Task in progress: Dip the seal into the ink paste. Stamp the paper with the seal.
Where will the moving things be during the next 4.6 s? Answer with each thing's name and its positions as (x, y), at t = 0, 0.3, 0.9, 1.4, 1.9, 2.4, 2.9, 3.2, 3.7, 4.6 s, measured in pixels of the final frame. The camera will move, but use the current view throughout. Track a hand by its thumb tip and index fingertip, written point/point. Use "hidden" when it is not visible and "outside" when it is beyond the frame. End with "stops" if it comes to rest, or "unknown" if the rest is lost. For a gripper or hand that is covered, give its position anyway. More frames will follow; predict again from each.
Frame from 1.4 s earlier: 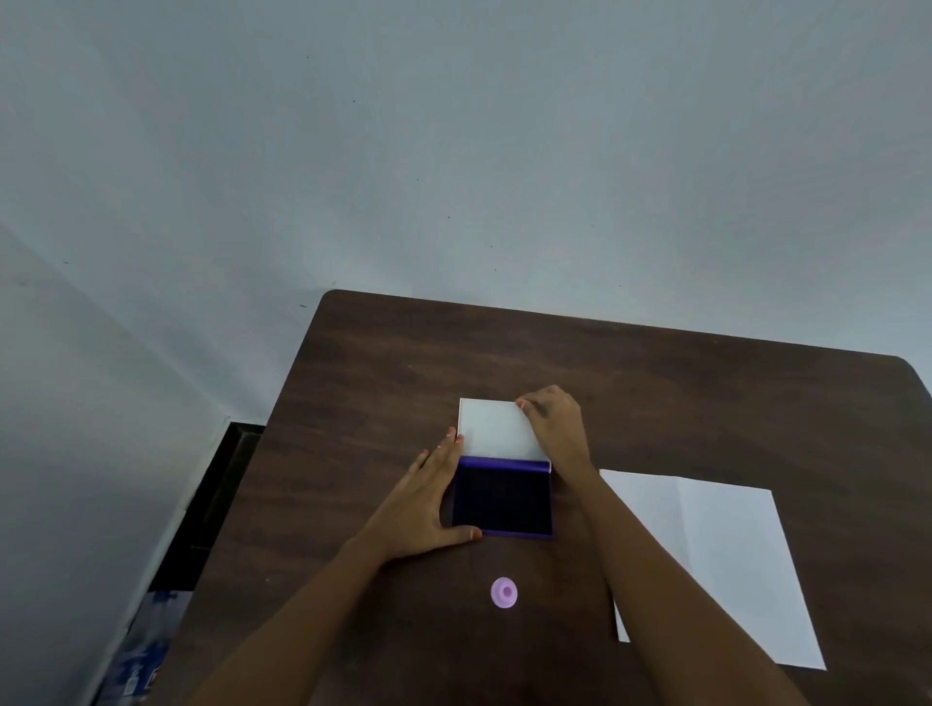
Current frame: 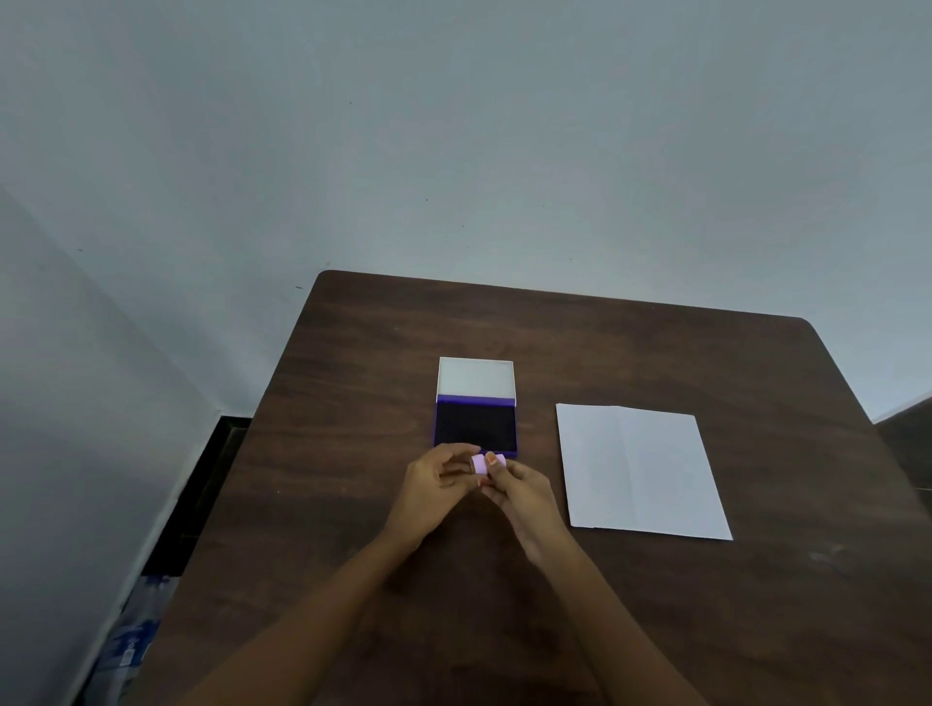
small pink seal stamp: (495, 461) (503, 450) (523, 420) (473, 409) (455, 414) (453, 416) (505, 397) (567, 401) (699, 417) (692, 418)
pink seal cap with yellow smiley: (478, 464) (471, 447) (472, 491) stops
left hand: (478, 475)/(481, 452) (475, 458)/(474, 438) (492, 491)/(482, 461) (455, 447)/(427, 389) (461, 451)/(440, 392) (462, 451)/(441, 391) (445, 417)/(437, 382) (514, 422)/(525, 399) (653, 453)/(648, 417) (674, 474)/(649, 428)
right hand: (488, 459)/(480, 460) (504, 447)/(493, 441) (525, 418)/(515, 401) (475, 398)/(474, 393) (448, 405)/(455, 400) (448, 410)/(451, 395) (508, 393)/(503, 389) (570, 401)/(561, 397) (708, 416)/(703, 407) (695, 413)/(694, 409)

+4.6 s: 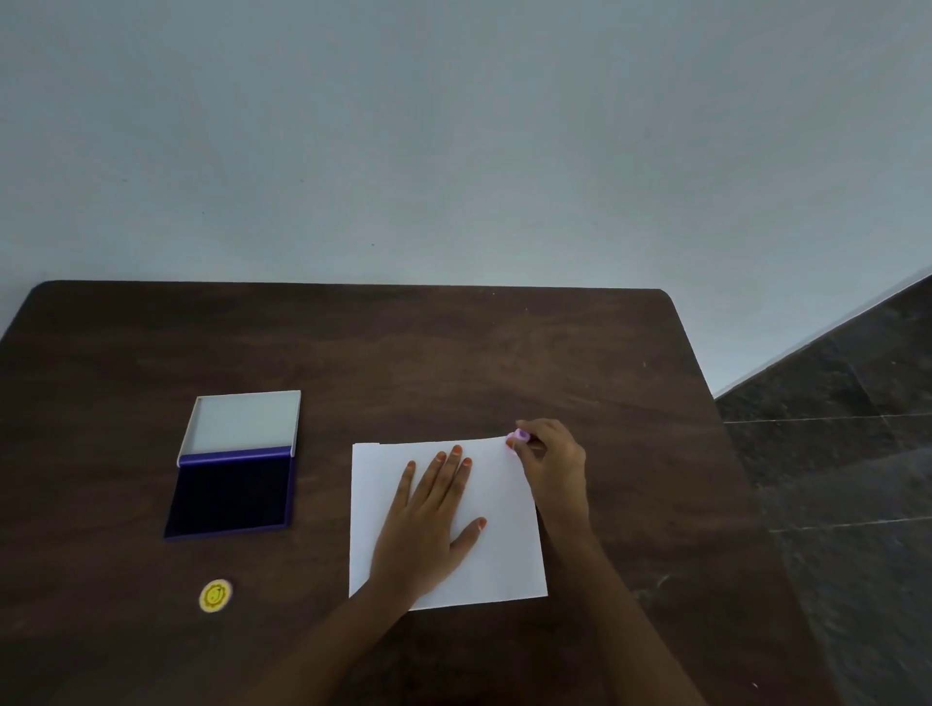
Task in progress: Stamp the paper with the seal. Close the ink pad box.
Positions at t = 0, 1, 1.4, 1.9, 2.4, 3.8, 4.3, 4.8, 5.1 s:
small pink seal stamp: (518, 438) (514, 449) (513, 451) (514, 451) (579, 440) hidden (516, 450) (320, 506) (285, 531)
left hand: (487, 518)/(467, 458) (487, 521)/(468, 460) (486, 523)/(466, 464) (486, 518)/(467, 456) (485, 520)/(466, 458) (486, 519)/(468, 460) (417, 494)/(404, 448) (224, 586)/(220, 529) (223, 599)/(236, 555)
right hand: (515, 437)/(517, 430) (505, 453)/(510, 443) (507, 452)/(512, 444) (509, 449)/(510, 446) (583, 442)/(581, 439) unknown

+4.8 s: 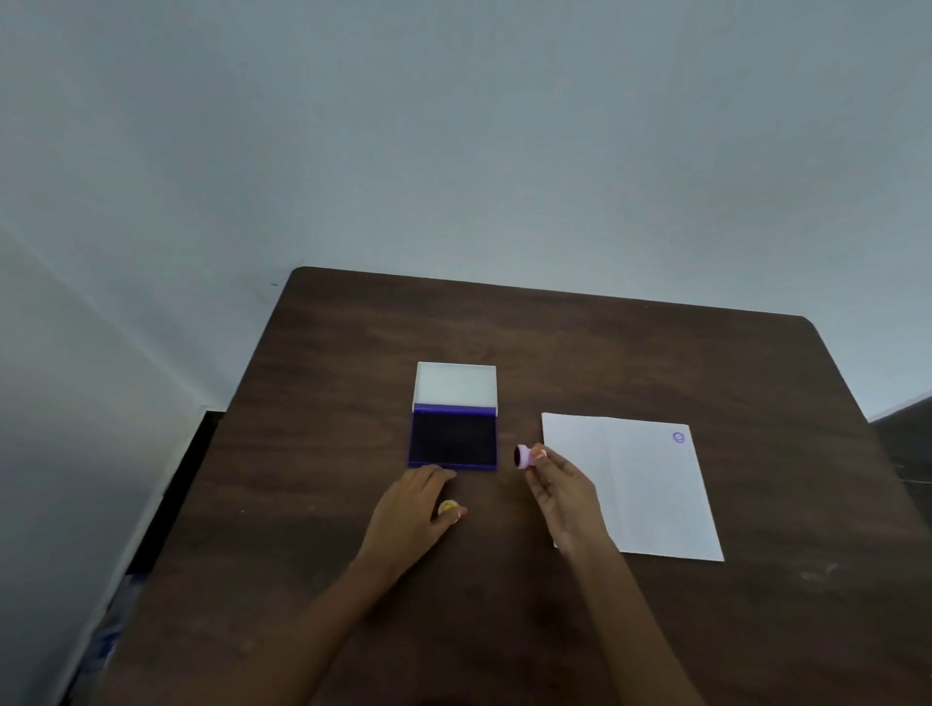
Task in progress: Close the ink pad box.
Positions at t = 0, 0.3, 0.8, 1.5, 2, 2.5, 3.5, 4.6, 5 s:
small pink seal stamp: (526, 457) (494, 474) (464, 468) (461, 466) (465, 476) (459, 500) stops
pink seal cap with yellow smiley: (449, 509) (451, 509) (446, 475) (447, 472) (454, 483) (458, 506) stops
left hand: (465, 503)/(456, 462) (460, 515)/(464, 485) (442, 475)/(450, 472) (447, 472)/(457, 463) (456, 486)/(461, 479) (388, 462)/(400, 456) (417, 387)/(412, 380) (414, 417)/(419, 409) (415, 456)/(416, 442)
right hand: (534, 453)/(529, 445) (491, 467)/(500, 461) (468, 465)/(470, 458) (447, 463)/(453, 459) (460, 475)/(468, 461) (448, 507)/(453, 488) (503, 391)/(502, 390) (506, 413)/(506, 402) (496, 452)/(498, 440)

